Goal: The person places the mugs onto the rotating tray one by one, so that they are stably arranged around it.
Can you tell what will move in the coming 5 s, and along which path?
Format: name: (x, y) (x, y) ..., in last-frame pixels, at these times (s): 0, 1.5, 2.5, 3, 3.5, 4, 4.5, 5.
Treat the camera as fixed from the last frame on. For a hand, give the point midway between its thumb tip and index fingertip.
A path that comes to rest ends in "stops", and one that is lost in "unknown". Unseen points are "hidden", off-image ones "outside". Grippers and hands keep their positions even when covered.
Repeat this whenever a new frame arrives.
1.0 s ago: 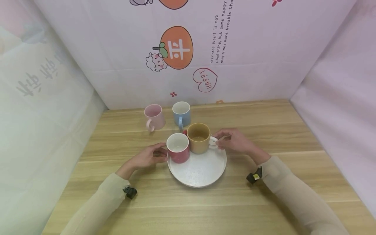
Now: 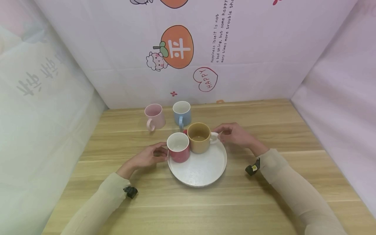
left hand: (173, 152) (170, 150) (161, 137) (156, 133) (152, 129) (150, 127) stops
right hand: (219, 136) (224, 133) (230, 135) (231, 139) (228, 142) stops

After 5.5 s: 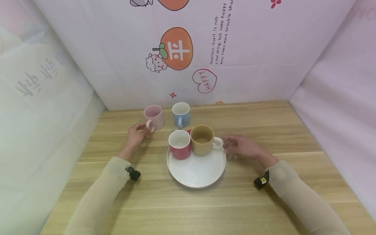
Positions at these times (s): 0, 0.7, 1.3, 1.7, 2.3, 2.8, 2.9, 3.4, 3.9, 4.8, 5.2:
pink mug: (154, 117) (152, 118) (153, 117) (153, 117) (152, 118) (151, 119) (151, 120) (151, 122) (151, 124) (152, 128) (154, 131)
left hand: (152, 127) (149, 126) (150, 125) (150, 125) (148, 124) (147, 125) (146, 126) (146, 128) (144, 130) (142, 137) (143, 139)

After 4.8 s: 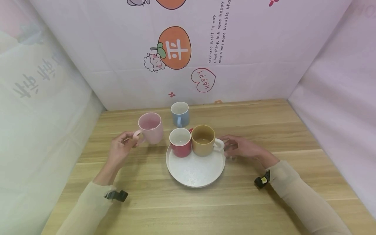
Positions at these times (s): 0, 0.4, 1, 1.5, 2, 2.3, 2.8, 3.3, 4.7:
pink mug: (151, 128) (153, 131) (155, 135) (161, 139) (174, 146) (181, 151) (194, 155) (201, 159) (207, 163)
left hand: (141, 137) (142, 139) (143, 144) (148, 148) (159, 155) (167, 157) (179, 162) (187, 166) (196, 170)

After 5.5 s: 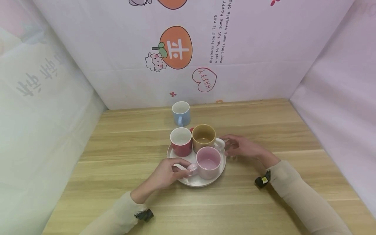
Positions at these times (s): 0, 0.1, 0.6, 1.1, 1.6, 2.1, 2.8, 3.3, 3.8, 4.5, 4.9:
left hand: (194, 171) (193, 171) (199, 175) (205, 178) (210, 178) (207, 175) (183, 154) (171, 142) (167, 134) (174, 126) (177, 125)

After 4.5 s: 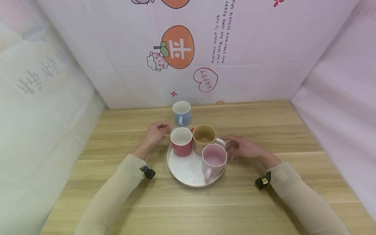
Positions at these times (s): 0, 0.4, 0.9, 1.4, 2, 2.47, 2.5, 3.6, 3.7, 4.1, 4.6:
blue mug: (182, 114) (182, 114) (182, 114) (182, 114) (179, 115) (178, 114) (178, 114) (176, 113) (176, 113) (175, 114) (172, 116)
left hand: (174, 126) (178, 125) (183, 124) (183, 124) (175, 124) (174, 124) (174, 124) (171, 119) (171, 119) (170, 119) (166, 121)

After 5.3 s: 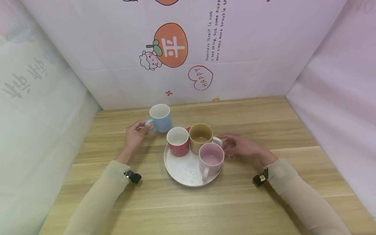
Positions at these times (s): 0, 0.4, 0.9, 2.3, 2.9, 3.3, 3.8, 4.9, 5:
blue mug: (161, 118) (156, 121) (152, 123) (154, 140) (168, 150) (178, 155) (185, 159) stops
left hand: (154, 123) (149, 126) (143, 130) (142, 148) (154, 156) (164, 161) (171, 164) (175, 166) (175, 166)

